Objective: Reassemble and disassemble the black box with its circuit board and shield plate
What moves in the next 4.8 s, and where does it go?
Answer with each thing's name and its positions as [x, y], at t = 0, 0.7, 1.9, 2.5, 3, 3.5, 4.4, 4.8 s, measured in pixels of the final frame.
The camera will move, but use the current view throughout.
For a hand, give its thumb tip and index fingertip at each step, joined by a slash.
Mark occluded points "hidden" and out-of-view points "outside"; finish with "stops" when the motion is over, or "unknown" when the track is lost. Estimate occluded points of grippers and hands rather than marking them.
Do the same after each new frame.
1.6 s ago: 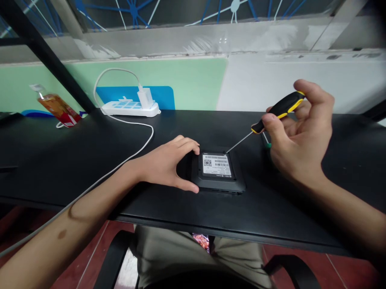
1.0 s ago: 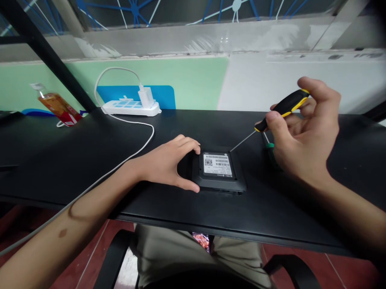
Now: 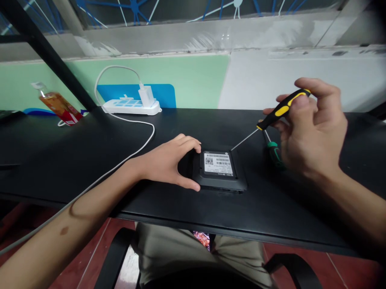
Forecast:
yellow and black screwdriver: [279, 112] [286, 109] [280, 128] [282, 129] [278, 127] [269, 129] [254, 133] [253, 131]
right hand: [289, 101]/[294, 82] [273, 113]/[306, 76] [289, 115]/[293, 97] [302, 108]/[289, 93] [280, 116]/[287, 93] unknown

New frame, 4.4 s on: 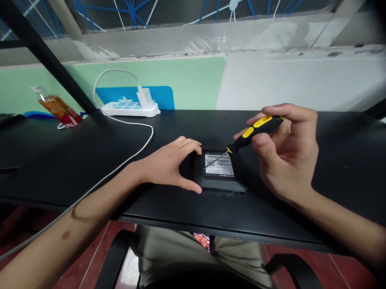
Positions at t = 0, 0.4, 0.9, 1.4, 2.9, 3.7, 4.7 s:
yellow and black screwdriver: [249, 135] [247, 134] [251, 132] [250, 153] [248, 158] stops
green and black screwdriver: hidden hidden hidden hidden [272, 148] [276, 131] [278, 134]
black box cover with label and shield plate: [220, 169] [220, 169] [220, 169] [220, 169] [215, 167] [202, 156] [201, 155]
left hand: [203, 196]/[201, 158] [203, 196]/[201, 158] [202, 196]/[201, 158] [198, 194]/[199, 158] [194, 192]/[195, 157] [183, 176]/[189, 141] [182, 174]/[189, 141]
right hand: [252, 135]/[262, 114] [253, 134]/[261, 108] [251, 132]/[272, 100] [240, 143]/[241, 132] [257, 146]/[274, 135] [272, 126]/[269, 120] [270, 130]/[274, 123]

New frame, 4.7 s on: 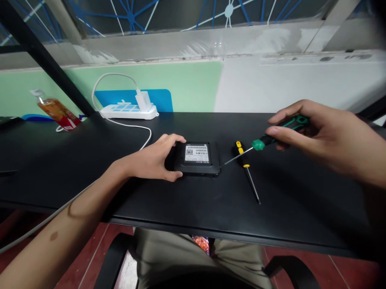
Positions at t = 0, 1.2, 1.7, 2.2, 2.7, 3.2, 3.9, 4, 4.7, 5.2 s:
green and black screwdriver: [271, 136] hidden [257, 164] [255, 153] [295, 140] [288, 151] stops
left hand: [180, 176]/[187, 143] [181, 179]/[183, 141] [183, 180]/[187, 139] [186, 182]/[188, 141] [185, 182]/[187, 140] [190, 188]/[193, 138] [191, 184]/[194, 136] [191, 185]/[195, 140] stops

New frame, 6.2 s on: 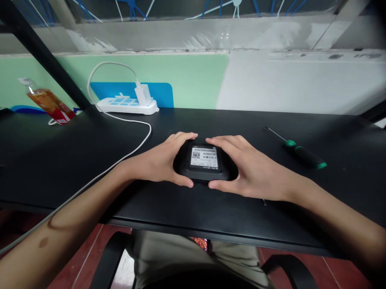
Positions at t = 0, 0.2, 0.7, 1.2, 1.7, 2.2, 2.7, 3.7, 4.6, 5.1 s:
black box cover with label and shield plate: [204, 161] [204, 160] [204, 160] [205, 160] [207, 160] [211, 155] [222, 142] [225, 141] [224, 145] [224, 145]
black box base with green circuit board: hidden hidden hidden hidden hidden [201, 178] [177, 162] [165, 171] stops
left hand: [194, 189]/[201, 137] [193, 190]/[200, 137] [193, 191]/[199, 135] [191, 193]/[201, 132] [190, 193]/[200, 131] [188, 192]/[196, 130] [152, 189]/[167, 128] [209, 167]/[225, 111] [221, 173]/[244, 114] [218, 170]/[251, 117]
right hand: [209, 187]/[206, 141] [209, 188]/[206, 141] [209, 185]/[206, 138] [211, 185]/[209, 136] [212, 186]/[211, 135] [217, 181]/[217, 131] [225, 165]/[230, 117] [229, 168]/[234, 112] [224, 176]/[235, 103] [234, 185]/[258, 88]

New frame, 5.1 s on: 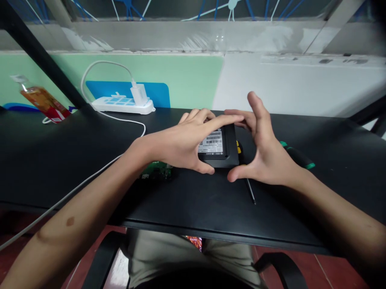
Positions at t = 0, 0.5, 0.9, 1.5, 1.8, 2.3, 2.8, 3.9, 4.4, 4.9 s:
yellow and black screwdriver: [250, 188] [250, 188] [250, 188] [250, 188] [250, 188] [250, 188] [250, 188] [250, 188] [250, 188] [261, 159]
black box cover with label and shield plate: [215, 145] [215, 142] [221, 137] [212, 127] [209, 132] [210, 137] [210, 138] [212, 143] [209, 170] [211, 181]
left hand: [210, 170]/[242, 118] [216, 169]/[236, 124] [227, 172]/[243, 109] [221, 159]/[220, 94] [207, 156]/[207, 109] [200, 151]/[198, 121] [198, 149]/[197, 124] [200, 167]/[210, 119] [194, 205]/[209, 150] [199, 217]/[209, 162]
right hand: [224, 184]/[247, 90] [221, 179]/[237, 98] [212, 189]/[232, 102] [212, 173]/[238, 98] [211, 172]/[232, 106] [211, 166]/[229, 109] [213, 163]/[225, 111] [221, 170]/[225, 107] [239, 153]/[234, 124] unknown

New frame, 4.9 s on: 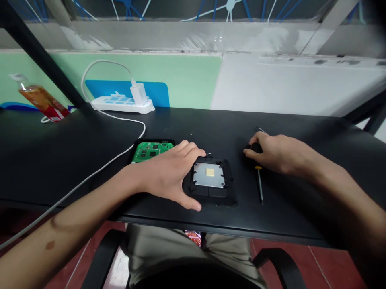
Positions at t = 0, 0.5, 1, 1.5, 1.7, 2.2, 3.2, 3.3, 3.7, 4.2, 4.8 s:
yellow and black screwdriver: [251, 135] [270, 117] [259, 124] [259, 126] [255, 127] [249, 129] [251, 128] [250, 129] [252, 128] [252, 126] [257, 127]

